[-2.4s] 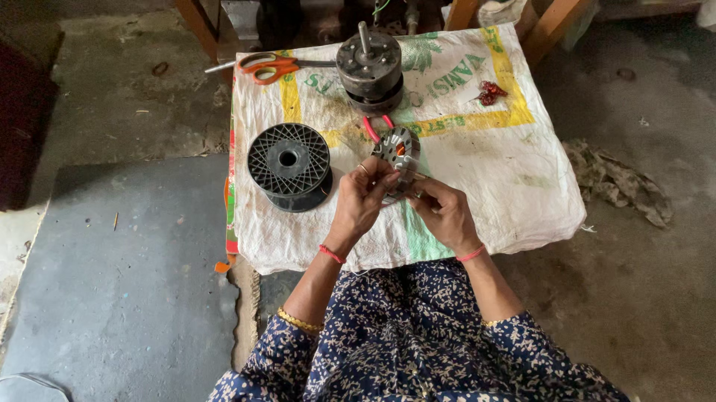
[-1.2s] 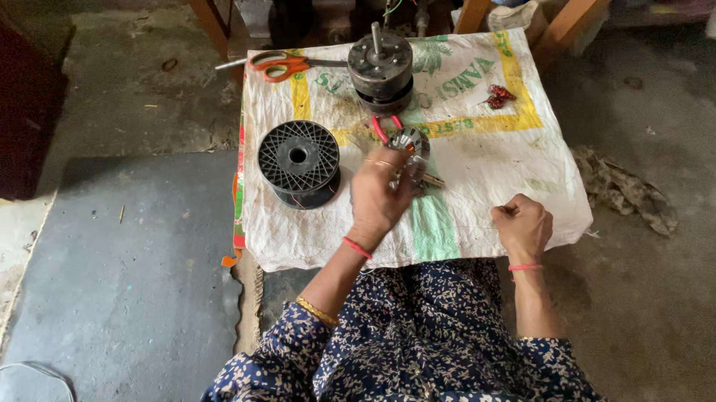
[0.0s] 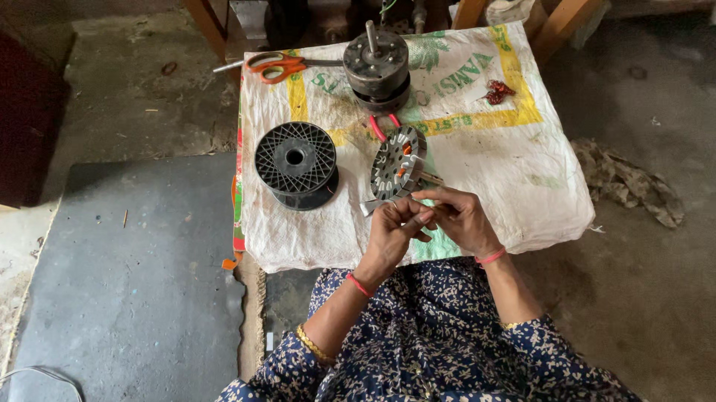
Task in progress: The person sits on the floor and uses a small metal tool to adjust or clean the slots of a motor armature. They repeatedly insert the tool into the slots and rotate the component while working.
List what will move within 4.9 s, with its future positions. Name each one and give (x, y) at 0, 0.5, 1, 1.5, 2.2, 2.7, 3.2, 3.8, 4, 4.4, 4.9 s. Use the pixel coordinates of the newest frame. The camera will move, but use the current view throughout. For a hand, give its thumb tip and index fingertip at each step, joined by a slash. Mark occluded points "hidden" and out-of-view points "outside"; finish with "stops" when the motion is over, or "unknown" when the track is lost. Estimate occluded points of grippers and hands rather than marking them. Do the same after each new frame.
left hand: (429, 211)/(431, 215) (394, 162)/(396, 164) (391, 162)/(393, 157) (390, 167)/(391, 161) (428, 215)/(432, 199) (435, 228)/(435, 220) (401, 179)/(398, 183) (400, 158)/(395, 162) (401, 159)/(397, 163) (395, 165)/(390, 162) (444, 217)/(452, 196)
right hand: (425, 210)/(417, 195) (421, 200)/(416, 191) (453, 183)/(455, 198) (468, 193)/(473, 208) (483, 207)/(490, 215) (422, 215)/(412, 199) (419, 199)/(414, 186) (413, 200)/(411, 191) (433, 195)/(431, 193) (461, 186)/(468, 195) (470, 215)/(480, 219)

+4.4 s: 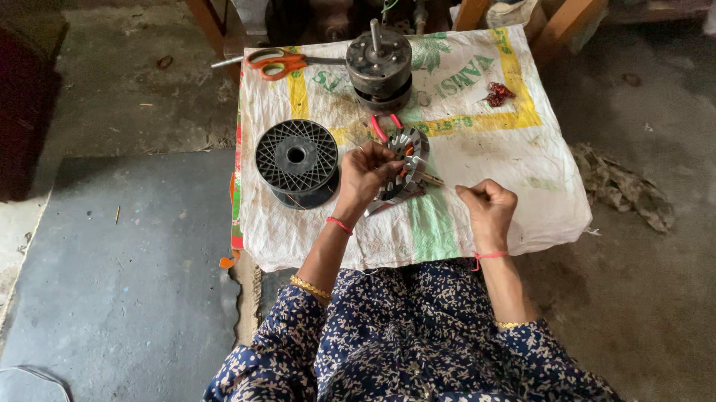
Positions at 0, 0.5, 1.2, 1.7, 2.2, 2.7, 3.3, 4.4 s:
left hand: (398, 164)/(393, 160) (446, 216)/(454, 196) (429, 223)/(428, 216) (405, 177)/(404, 179) (410, 173)/(409, 174) (392, 158)/(390, 160) (398, 162)/(397, 158) (412, 187)/(398, 142)
right hand: (462, 186)/(469, 195) (471, 215)/(481, 219) (421, 212)/(415, 198) (422, 200)/(418, 190) (421, 197)/(418, 185) (431, 195)/(429, 191) (466, 188)/(472, 197) (469, 196)/(478, 205)

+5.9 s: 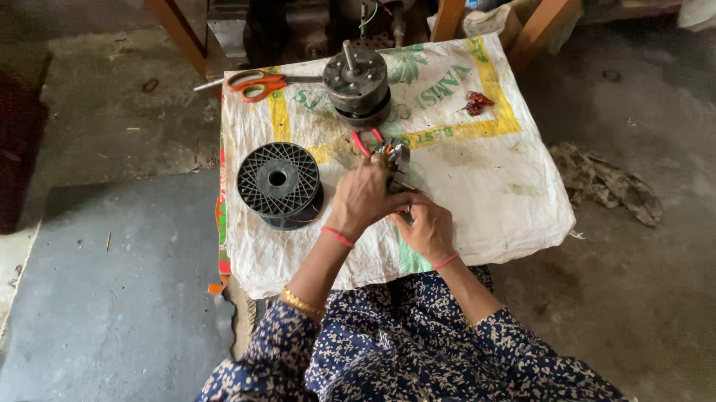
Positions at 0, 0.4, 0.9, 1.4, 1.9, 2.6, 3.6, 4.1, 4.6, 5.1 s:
left hand: (415, 197)/(379, 164) (420, 224)/(430, 186) (433, 218)/(432, 215) (420, 190)/(427, 193) (390, 139)/(394, 148) (380, 143)/(376, 144) (432, 180)/(435, 147) (430, 209)/(434, 205) (406, 170)/(414, 182) (381, 132)/(386, 146)
right hand: (390, 215)/(399, 200) (429, 228)/(431, 222) (444, 197)/(445, 181) (418, 184)/(410, 181) (414, 177)/(413, 170) (439, 165)/(442, 170) (486, 212)/(489, 213) (489, 201)/(490, 194) (421, 187)/(415, 178) (412, 183)/(410, 178)

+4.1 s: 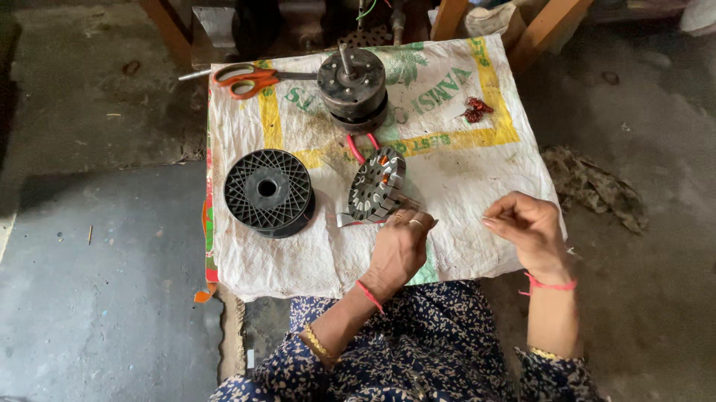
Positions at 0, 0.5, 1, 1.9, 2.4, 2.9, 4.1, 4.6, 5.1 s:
left hand: (425, 229)/(429, 224) (402, 192)/(409, 204) (377, 149)/(382, 163) (378, 166)/(377, 170) (378, 169)/(377, 157) (425, 231)/(426, 227) (371, 161)/(374, 167) (379, 162)/(381, 169) (353, 150)/(351, 148)
right hand: (485, 224)/(487, 217) (416, 207)/(410, 197) (407, 200)/(406, 196) (445, 186)/(455, 196) (472, 235)/(480, 236) (486, 233)/(491, 230) (400, 212)/(400, 204) (431, 196)/(437, 200) (450, 220)/(456, 226)

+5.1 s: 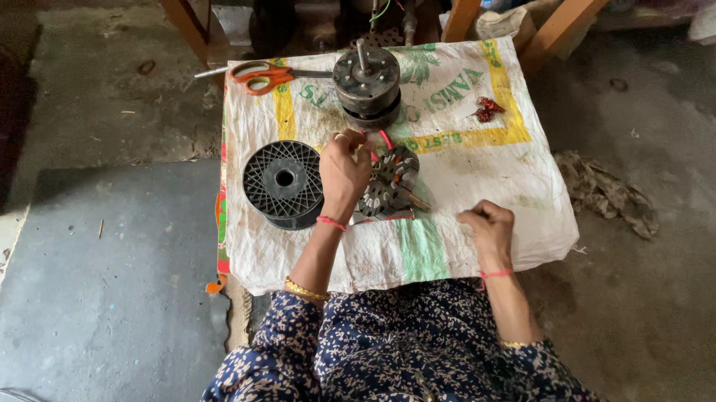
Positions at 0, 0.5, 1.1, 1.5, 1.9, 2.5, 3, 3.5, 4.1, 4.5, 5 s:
left hand: (369, 143)/(367, 141) (441, 230)/(441, 223) (421, 209)/(420, 210) (406, 175)/(405, 180) (376, 160)/(374, 166) (380, 159)/(379, 165) (392, 164)/(384, 157) (427, 249)/(413, 248) (426, 275)/(419, 256) (357, 270)/(344, 249) (273, 226)/(237, 224)
right hand: (461, 215)/(466, 221) (474, 240)/(477, 239) (416, 214)/(415, 204) (414, 202)/(417, 199) (423, 202)/(422, 202) (440, 181)/(438, 184) (433, 229)/(438, 228) (430, 270)/(431, 269) (417, 195)/(413, 197) (433, 196)/(424, 200) (429, 198)/(421, 201)

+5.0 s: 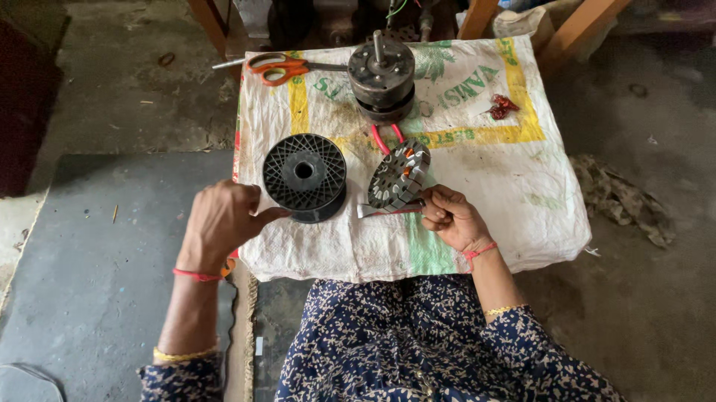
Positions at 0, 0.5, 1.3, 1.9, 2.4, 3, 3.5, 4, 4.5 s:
left hand: (283, 216)/(248, 213) (308, 86)/(272, 108) (100, 121)/(145, 161) (180, 397)/(265, 263) (324, 312)/(305, 317) (280, 210)/(273, 185) (310, 215)/(293, 205) (162, 191)/(198, 192) (283, 194)/(293, 179)

